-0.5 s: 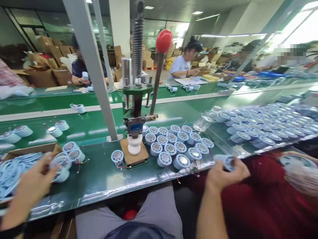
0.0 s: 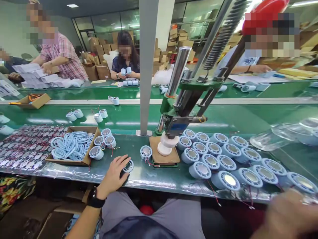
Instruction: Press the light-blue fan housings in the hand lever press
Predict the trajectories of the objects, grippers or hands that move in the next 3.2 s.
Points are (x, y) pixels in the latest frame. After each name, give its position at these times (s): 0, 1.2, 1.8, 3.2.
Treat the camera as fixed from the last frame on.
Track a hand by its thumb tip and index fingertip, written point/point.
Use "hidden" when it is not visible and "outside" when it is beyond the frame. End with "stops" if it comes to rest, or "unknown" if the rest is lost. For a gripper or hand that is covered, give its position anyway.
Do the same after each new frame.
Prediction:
press lever with red knob: (230, 66) (230, 66) (230, 66) (245, 86)
light-blue fan housing: (146, 153) (142, 167) (142, 168) (285, 180)
light-blue grille ring: (128, 166) (143, 165) (141, 165) hidden
left hand: (125, 169)/(130, 158) (141, 171)/(144, 154) (143, 172)/(143, 157) (121, 113)/(118, 109)

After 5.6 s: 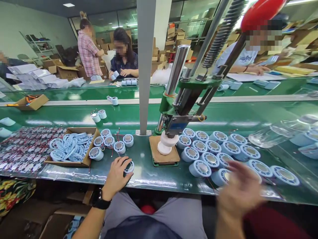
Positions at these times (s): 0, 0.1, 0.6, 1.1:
light-blue fan housing: (128, 140) (128, 140) (142, 165) (149, 176)
right hand: (213, 169)/(213, 152) (155, 159)/(151, 147) (145, 170)/(136, 160) (147, 178)/(149, 163)

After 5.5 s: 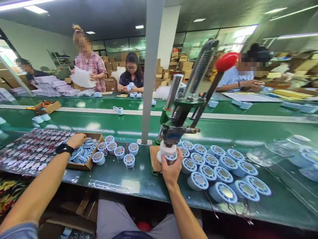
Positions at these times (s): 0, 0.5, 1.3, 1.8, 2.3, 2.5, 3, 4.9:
light-blue fan housing: (168, 155) (299, 211) hidden hidden hidden hidden hidden hidden
light-blue fan housing: (129, 161) (129, 161) (127, 163) (143, 176) (142, 177) (141, 176) (143, 174) hidden
light-blue grille ring: (169, 154) (311, 213) hidden hidden hidden hidden hidden hidden
light-blue grille ring: hidden (107, 160) (120, 176) (122, 179) (140, 175) (140, 174) (141, 173) hidden
left hand: (87, 138)/(84, 141) (107, 164)/(106, 163) (120, 183)/(123, 167) (123, 185)/(124, 168) (140, 183)/(138, 164) (138, 181)/(138, 163) (138, 180)/(142, 162) unknown
right hand: (161, 155)/(174, 148) (281, 196)/(302, 200) (125, 168)/(123, 159) (142, 180)/(139, 172) (143, 184)/(141, 167) (143, 184)/(142, 164) (142, 184)/(146, 161) unknown

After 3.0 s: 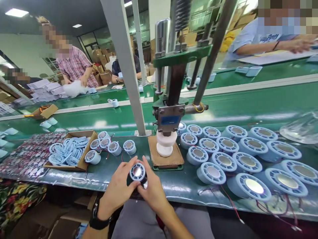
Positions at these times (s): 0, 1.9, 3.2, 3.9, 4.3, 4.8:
light-blue fan housing: (138, 173) hidden (164, 140) hidden hidden hidden
light-blue fan housing: (130, 147) (130, 147) (130, 147) (130, 147) (130, 147) (141, 152)
light-blue grille ring: hidden hidden hidden hidden (105, 153) (130, 166)

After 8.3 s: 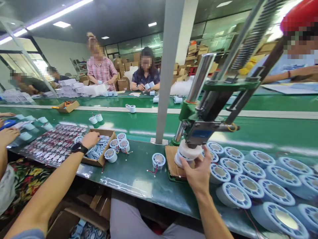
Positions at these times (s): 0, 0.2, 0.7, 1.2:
light-blue grille ring: hidden (113, 132) (142, 180) (138, 171)
left hand: (102, 130)/(98, 135) (118, 138)/(117, 139) (141, 170)/(142, 164) (137, 171)/(139, 168)

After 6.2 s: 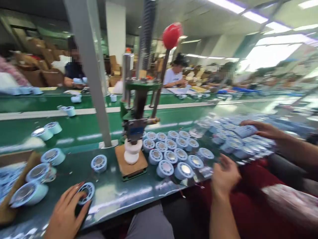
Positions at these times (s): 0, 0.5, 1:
light-blue fan housing: (99, 163) (99, 175) (111, 193)
light-blue grille ring: (85, 193) (83, 198) (104, 193)
left hand: (86, 201)/(84, 197) (84, 203)/(82, 197) (102, 198)/(98, 179)
right hand: (210, 160)/(214, 155) (92, 184)/(87, 180) (111, 198)/(109, 180)

